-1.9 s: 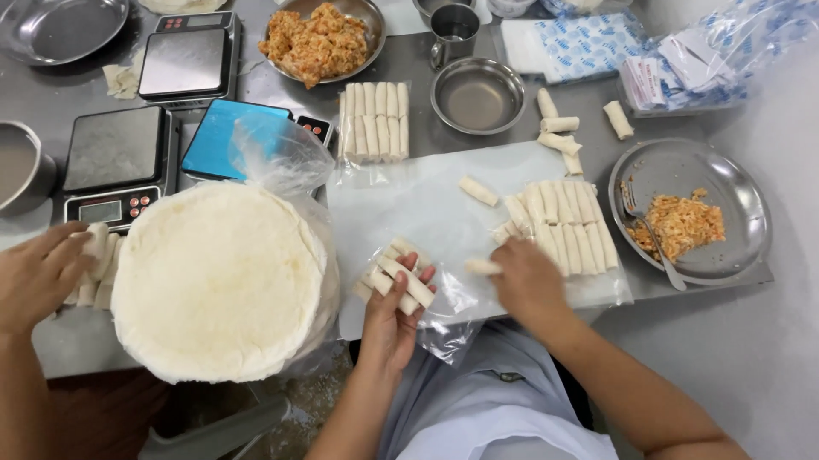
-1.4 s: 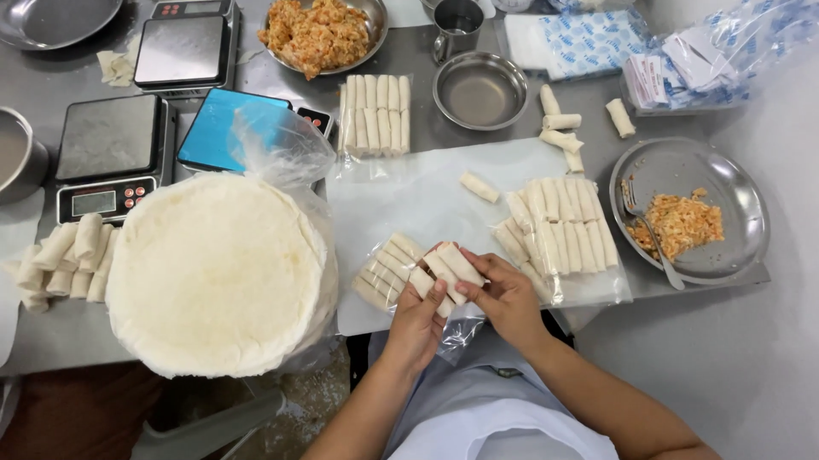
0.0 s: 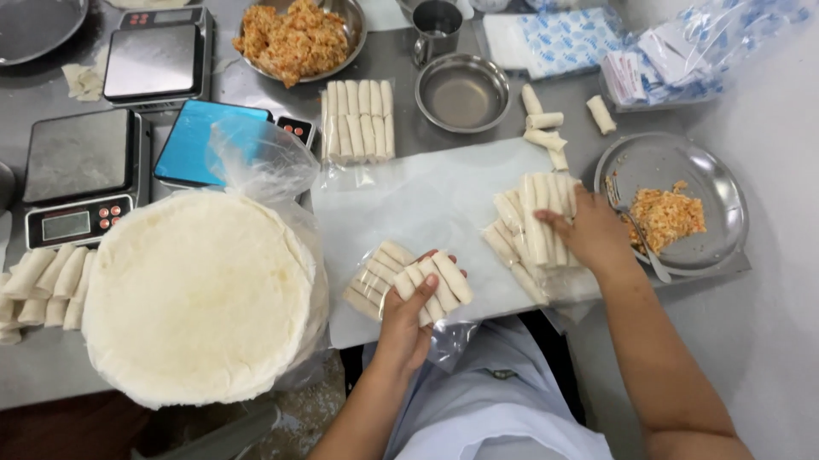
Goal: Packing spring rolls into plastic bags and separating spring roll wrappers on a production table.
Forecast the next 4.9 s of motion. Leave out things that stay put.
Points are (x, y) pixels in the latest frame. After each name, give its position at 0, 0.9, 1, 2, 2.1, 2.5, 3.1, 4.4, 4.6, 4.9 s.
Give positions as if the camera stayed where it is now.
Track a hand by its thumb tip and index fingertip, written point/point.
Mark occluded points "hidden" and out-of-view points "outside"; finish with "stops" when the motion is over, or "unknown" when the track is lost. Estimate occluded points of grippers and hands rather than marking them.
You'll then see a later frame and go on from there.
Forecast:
clear bag filled with spring rolls: (553, 220) (383, 96) (358, 98) (351, 107) stops
clear plastic bag of spring rolls: (377, 279) (377, 279) (377, 279) (377, 279) (377, 279) (377, 279) (377, 279) (395, 287) (398, 286) (402, 288)
bunch of spring rolls: (425, 289) (378, 321) (373, 320) (431, 262) (431, 267) (439, 277) (446, 278) (540, 295) (490, 360) (486, 333)
spring roll: (438, 285) (388, 315) (383, 315) hidden hidden hidden hidden hidden hidden hidden
spring roll: (452, 276) (403, 306) (397, 307) (451, 251) (452, 257) (452, 274) (461, 274) hidden hidden hidden
spring roll: (545, 139) (545, 139) (545, 139) (464, 238) (466, 246) (468, 264) (476, 264) hidden hidden hidden
spring roll: hidden (561, 190) (561, 190) (561, 190) (561, 190) (561, 190) (501, 231) hidden hidden hidden
left hand: (435, 273)/(436, 250) (381, 306)/(384, 281) (377, 307)/(380, 283) (438, 254)/(431, 233) (440, 257)/(433, 235) (457, 274)/(441, 248) (460, 273)/(444, 246) (459, 347)/(459, 347) (458, 346)/(462, 341) (467, 352)/(466, 354)
right hand: (536, 209)/(582, 186) (396, 95)/(393, 96) (372, 89)/(371, 89) (476, 236)/(470, 220) (471, 250)/(470, 232) (495, 262)/(479, 257) (499, 252)/(497, 217) (552, 331)/(549, 257) (513, 383)/(485, 317) (490, 361)/(500, 303)

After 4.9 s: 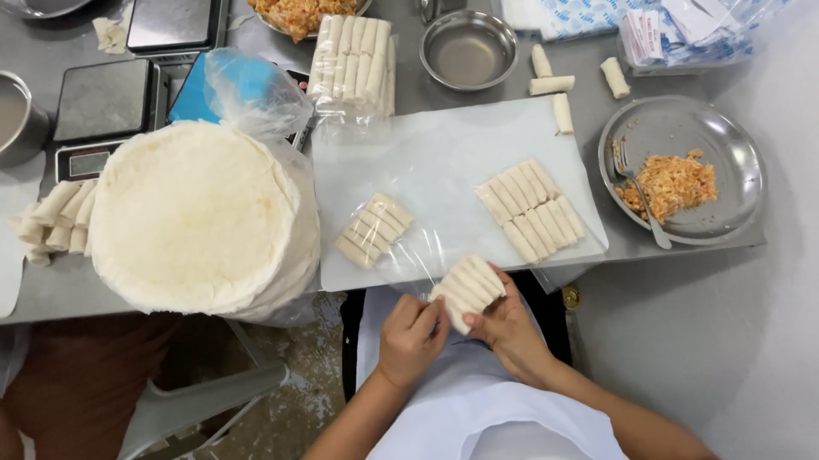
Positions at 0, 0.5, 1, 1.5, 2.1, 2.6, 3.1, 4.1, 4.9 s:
clear bag filled with spring rolls: (531, 211) (531, 211) (531, 211) (531, 211) (531, 211) (531, 211) (531, 211) (492, 206) (364, 200)
clear plastic bag of spring rolls: (383, 238) (381, 240) (385, 241) (381, 244) (379, 240) (381, 245) (497, 257) (481, 186) (352, 168)
bunch of spring rolls: (467, 291) (466, 294) (464, 291) (439, 273) (404, 256) (403, 262) hidden hidden hidden
spring roll: (563, 114) (563, 114) (563, 114) (563, 114) (563, 114) (563, 114) (563, 114) (563, 114) (599, 102)
left hand: (441, 302)/(439, 304) (439, 304)/(441, 301) (429, 296)/(428, 292) (438, 310)/(443, 307) (431, 301)/(430, 293) (424, 316)/(433, 306) (380, 240)/(380, 226) (404, 226)/(391, 198) (400, 224)/(402, 199)
right hand: (467, 316)/(485, 265) (464, 321)/(481, 267) (467, 313)/(481, 264) (457, 297)/(461, 258) (440, 285)/(448, 266) (420, 278)/(427, 224) (539, 231)/(529, 237) (493, 222)/(495, 188) (591, 105)/(593, 86)

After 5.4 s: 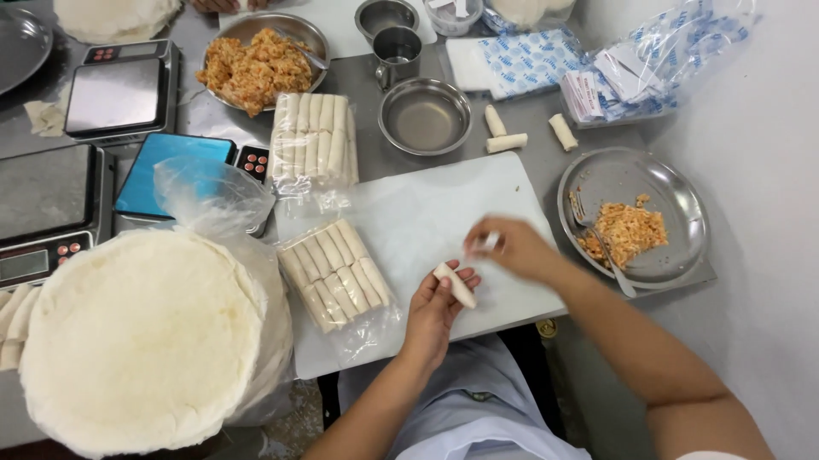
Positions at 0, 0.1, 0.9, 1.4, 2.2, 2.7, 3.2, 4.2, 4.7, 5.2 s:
spring roll: (454, 285) (449, 286) (382, 283) (405, 284) (384, 295) (399, 289) (392, 309) (393, 323) (396, 326) (425, 316)
spring roll: (507, 142) (507, 142) (476, 147) (418, 277) (395, 289) (415, 289) (405, 305) (407, 322) (411, 323) (437, 307)
spring roll: (494, 121) (494, 121) (484, 138) (441, 262) (406, 280) (426, 281) (417, 299) (422, 316) (423, 317) (446, 299)
spring roll: (563, 132) (563, 132) (563, 132) (563, 132) (528, 131) (440, 267) (429, 286) (434, 305) (435, 305) (455, 287)
left hand: (449, 276)/(459, 261) (440, 277)/(453, 264) (381, 267)/(393, 255) (416, 268)/(413, 251) (407, 279)/(406, 261) (430, 277)/(418, 257) (413, 286)/(412, 268) (418, 303)/(417, 283) (419, 306)/(416, 286) (430, 309)/(429, 280)
right hand: (475, 251)/(470, 238) (490, 201)/(485, 190) (476, 153)/(482, 131) (439, 285)/(440, 249) (526, 152)/(536, 137) (441, 281)/(442, 250) (510, 197)/(525, 188) (539, 223)/(543, 220) (479, 291)/(476, 267) (448, 332)/(469, 274)

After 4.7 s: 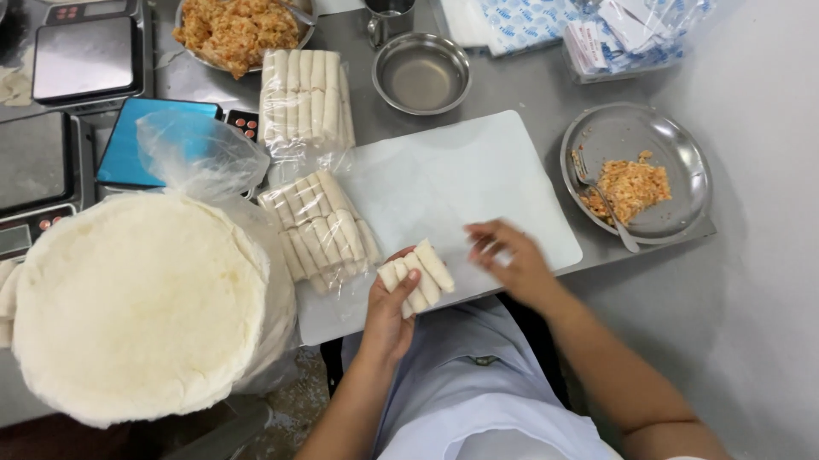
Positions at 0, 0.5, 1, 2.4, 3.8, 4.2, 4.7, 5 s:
spring roll: (394, 289) (423, 277) (494, 289) hidden hidden hidden hidden hidden
spring roll: (409, 285) (436, 268) (498, 275) hidden hidden hidden hidden hidden
spring roll: (422, 277) (445, 258) (502, 262) hidden hidden hidden hidden hidden
spring roll: (434, 266) (454, 247) (506, 249) hidden hidden hidden hidden hidden
clear plastic bag: hidden hidden (438, 228) (452, 238) (460, 227) (483, 260) (582, 264) (587, 263)
left hand: (417, 269)/(413, 249) (428, 270)/(427, 242) (435, 255)/(439, 257) (468, 279)/(484, 239) (487, 289)/(508, 265) (520, 359)/(567, 336) (406, 193)/(393, 176) (403, 195)/(406, 182)
right hand: (477, 252)/(474, 228) (447, 294)/(467, 235) (515, 293)/(510, 236) (489, 289)/(503, 247) (489, 266)/(494, 232) (477, 266)/(485, 212) (568, 258)/(582, 206) (573, 250)/(582, 205)

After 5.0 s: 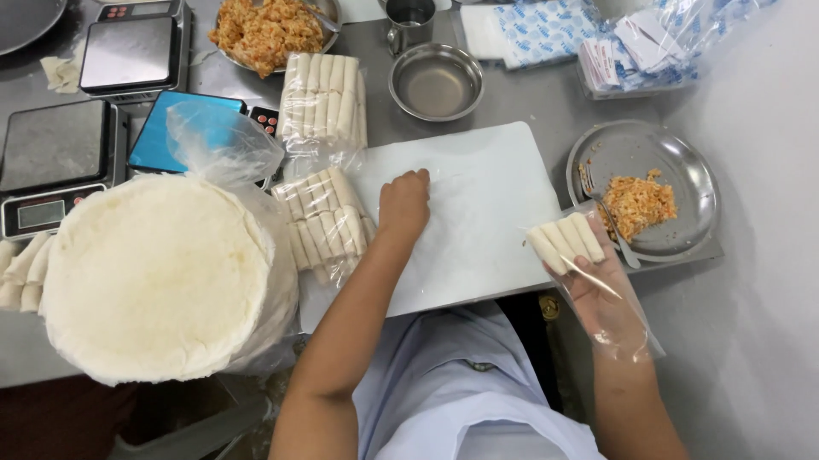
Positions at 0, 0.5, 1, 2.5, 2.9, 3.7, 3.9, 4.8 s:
clear plastic bag: (589, 273) (418, 222) (325, 205) hidden (324, 208) stops
stack of round spring roll wrappers: (157, 279) (157, 279) (157, 279) (221, 215) (441, 240) (453, 255) (464, 253) (462, 273)
left hand: (415, 197)/(419, 184) (307, 157)/(298, 138) (334, 252)/(319, 224) (104, 345)/(131, 298) (401, 276)/(399, 251) (448, 265)/(419, 235) (487, 304)/(444, 241) (455, 273)/(433, 236)
right hand: (575, 260)/(588, 217) (403, 221)/(411, 169) (371, 247)/(354, 205) (431, 260)/(415, 193) (478, 236)/(496, 207) (455, 266)/(446, 275) (449, 279)/(444, 267) (461, 273)/(468, 238)

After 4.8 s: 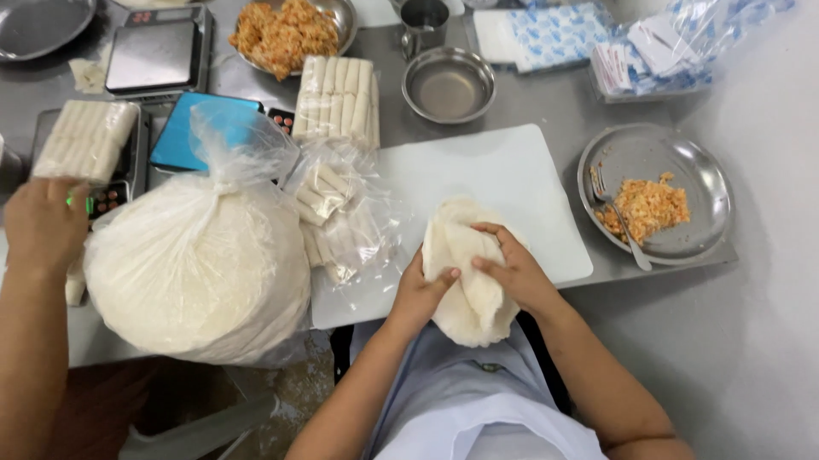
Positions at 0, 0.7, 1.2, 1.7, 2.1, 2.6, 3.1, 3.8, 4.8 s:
stack of round spring roll wrappers: (470, 272) (486, 293) (496, 302) (504, 307) (472, 269) (472, 278) (467, 273) (483, 274) (474, 252)
left hand: (463, 271)/(442, 236) (452, 263)/(459, 247) (465, 287)/(469, 260) (469, 296)/(478, 270) (435, 276)/(431, 234) (426, 276)/(428, 233) (443, 275)/(421, 236) (435, 285)/(437, 247) (436, 292)/(438, 273)
right hand: (468, 271)/(476, 237) (475, 276)/(475, 279) (486, 284)/(499, 294) (500, 288)/(508, 276) (473, 267)/(457, 253) (467, 254)/(474, 246) (468, 269)/(478, 257) (489, 248)/(476, 227) (543, 220)/(552, 197)

